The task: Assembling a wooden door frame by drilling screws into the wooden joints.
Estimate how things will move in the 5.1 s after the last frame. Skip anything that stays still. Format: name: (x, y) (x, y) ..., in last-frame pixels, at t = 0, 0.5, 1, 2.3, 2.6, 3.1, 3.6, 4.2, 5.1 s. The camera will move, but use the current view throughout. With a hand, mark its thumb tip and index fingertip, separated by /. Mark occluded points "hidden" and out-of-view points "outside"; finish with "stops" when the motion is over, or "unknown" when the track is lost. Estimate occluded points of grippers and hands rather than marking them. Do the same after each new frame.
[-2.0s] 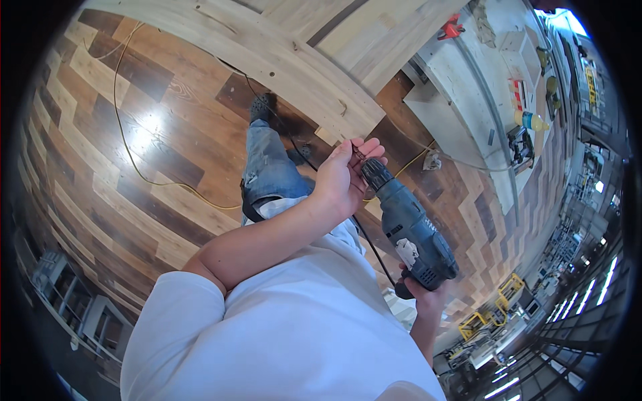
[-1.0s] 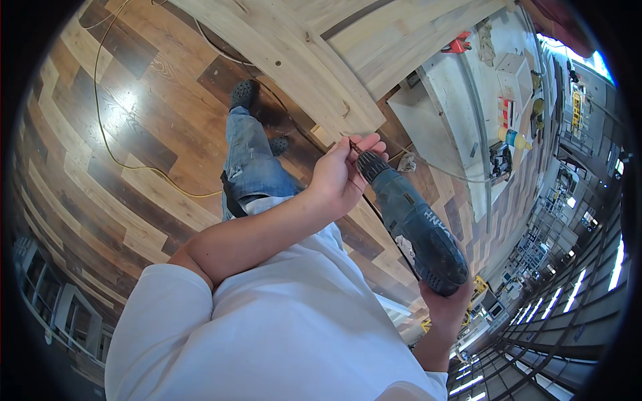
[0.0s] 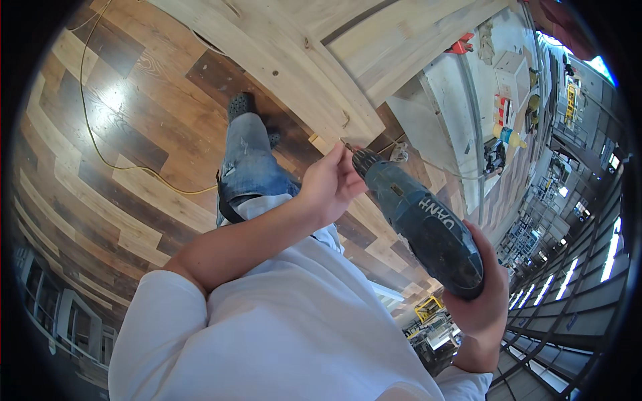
blue-gray corded electric drill: (423, 221) (426, 215) (430, 211) (460, 202) (463, 217) (442, 224) (442, 232) (439, 243) (435, 213)
small brass screw: (343, 141) (341, 141) (342, 142) hidden hidden (351, 152) (356, 170) (351, 182) (342, 135)
left hand: (332, 145)/(349, 151) (344, 150)/(331, 137) (344, 153)/(328, 136) (353, 160)/(355, 156) (326, 135)/(333, 125) (342, 158)/(355, 150) (344, 171)/(356, 169) (350, 187)/(355, 184) (338, 140)/(347, 140)
right hand: (452, 284)/(466, 225) (459, 280)/(471, 218) (464, 275)/(472, 216) (467, 267)/(487, 241) (459, 279)/(482, 250) (450, 280)/(471, 249) (454, 287)/(475, 245) (461, 288)/(482, 251) (450, 266)/(467, 221)

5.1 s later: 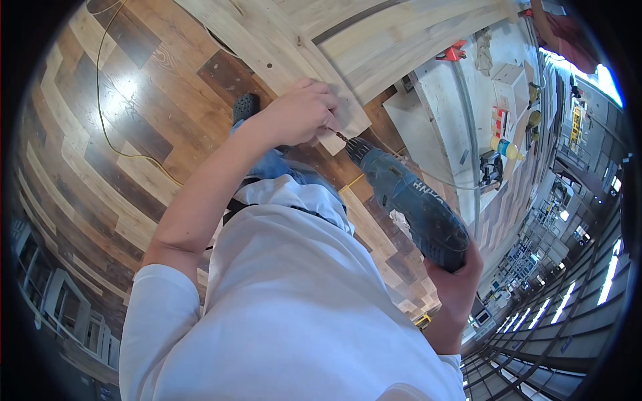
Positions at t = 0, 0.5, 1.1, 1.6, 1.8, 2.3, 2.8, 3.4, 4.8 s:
blue-gray corded electric drill: (415, 206) (412, 205) (413, 199) (407, 201) (408, 199) (405, 200) (406, 200) (405, 200) (398, 196)
left hand: (326, 132)/(334, 134) (328, 138)/(333, 134) (325, 134)/(329, 133) (327, 138)/(329, 139) (328, 138)/(329, 140) (327, 138)/(327, 139) (311, 148)/(299, 133) (329, 149)/(321, 141) (329, 150)/(322, 139)
right hand: (431, 262)/(449, 215) (431, 264)/(450, 213) (438, 259)/(452, 205) (430, 266)/(445, 202) (427, 265)/(445, 198) (435, 269)/(444, 195) (438, 265)/(444, 198) (438, 264)/(445, 199) (434, 262)/(439, 191)

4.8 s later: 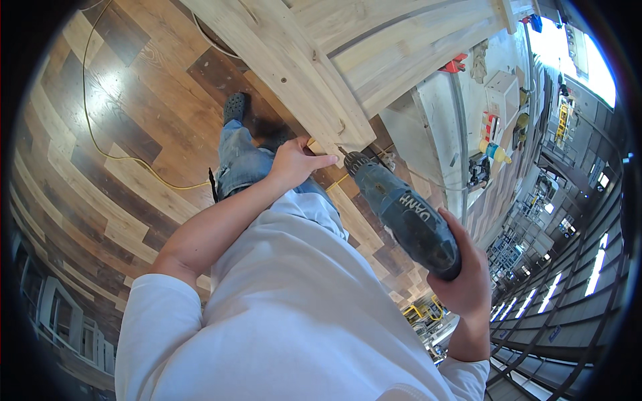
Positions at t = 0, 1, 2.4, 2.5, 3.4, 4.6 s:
blue-gray corded electric drill: (406, 214) (405, 212) (397, 205) (394, 210) (399, 196) (464, 176)
left hand: (333, 160)/(324, 148) (333, 159)/(324, 149) (333, 161)/(324, 149) (334, 161)/(325, 149) (336, 162)/(325, 154) (332, 144)/(315, 147)
right hand: (436, 270)/(444, 211) (434, 264)/(440, 209) (440, 247)/(431, 196) (441, 247)/(430, 197) (456, 225)/(423, 180) (481, 228)/(493, 194)

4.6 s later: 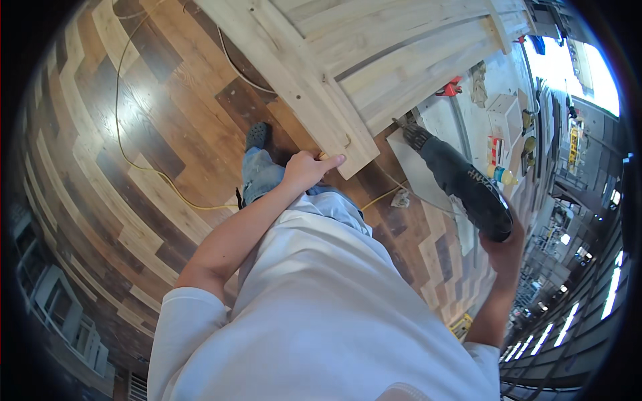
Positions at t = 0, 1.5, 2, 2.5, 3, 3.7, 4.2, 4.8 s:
blue-gray corded electric drill: (461, 182) (444, 211) (455, 243) (451, 238) (455, 226) (454, 235) (444, 242) (427, 240)
small bunch of brass screws: hidden outside outside outside outside outside (355, 180) (327, 155)
left hand: (341, 161)/(326, 167) outside outside outside unknown
right hand: (482, 233)/(490, 196) (418, 242)/(422, 228) (400, 260)/(411, 258) (406, 259)/(413, 252) (416, 248)/(428, 240) (424, 275)/(433, 249) (426, 287)/(433, 258) (413, 287)/(425, 259)

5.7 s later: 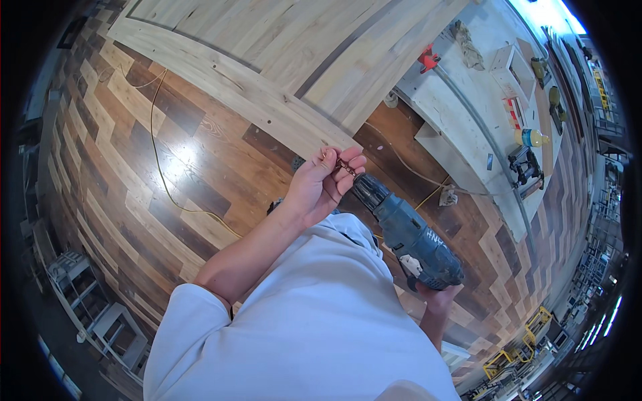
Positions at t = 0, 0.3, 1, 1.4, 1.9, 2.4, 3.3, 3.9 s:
blue-gray corded electric drill: (411, 235) (430, 226) (446, 202) (441, 177) (435, 161) (430, 155) (410, 148) (405, 147)
small bunch of brass screws: (338, 161) (355, 148) (372, 156) (362, 145) (350, 141) (350, 143) (346, 143) hidden
left hand: (329, 148)/(340, 151) (348, 144)/(360, 145) (370, 159)/(377, 154) (355, 146)/(364, 139) (347, 146)/(356, 138) (349, 147)/(355, 140) (349, 148)/(355, 141) (309, 162)/(317, 163)
right hand: (416, 282)/(434, 254) (426, 280)/(440, 248) (461, 240)/(463, 213) (467, 216)/(465, 178) (471, 196)/(463, 150) (477, 189)/(458, 137) (464, 178)/(434, 118) (457, 179)/(425, 119)

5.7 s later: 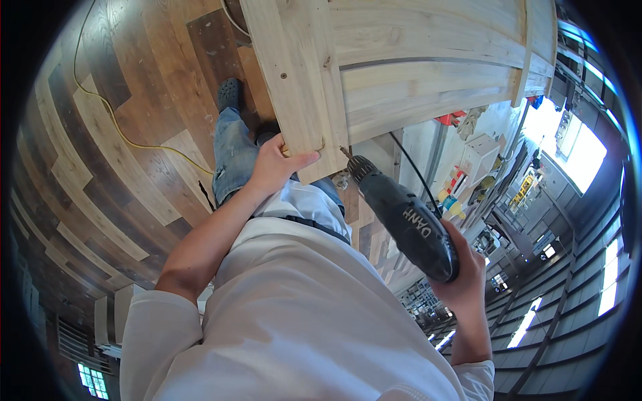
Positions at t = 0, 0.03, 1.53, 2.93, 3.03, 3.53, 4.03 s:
blue-gray corded electric drill: (406, 220) (405, 219) (401, 217) (436, 211) (422, 210) (404, 223) (420, 233)
small bunch of brass screws: hidden hidden hidden hidden hidden (359, 188) (429, 203)
left hand: (316, 158)/(309, 142) (314, 158)/(308, 141) (307, 138)/(305, 126) (301, 159)/(295, 146) (320, 165)/(325, 147) (359, 183)/(363, 182) (423, 200)/(430, 202)
right hand: (433, 265)/(443, 223) (433, 266)/(443, 223) (439, 265)/(440, 216) (432, 255)/(450, 233) (415, 249)/(430, 231) (397, 253)/(407, 234) (409, 264)/(423, 243)

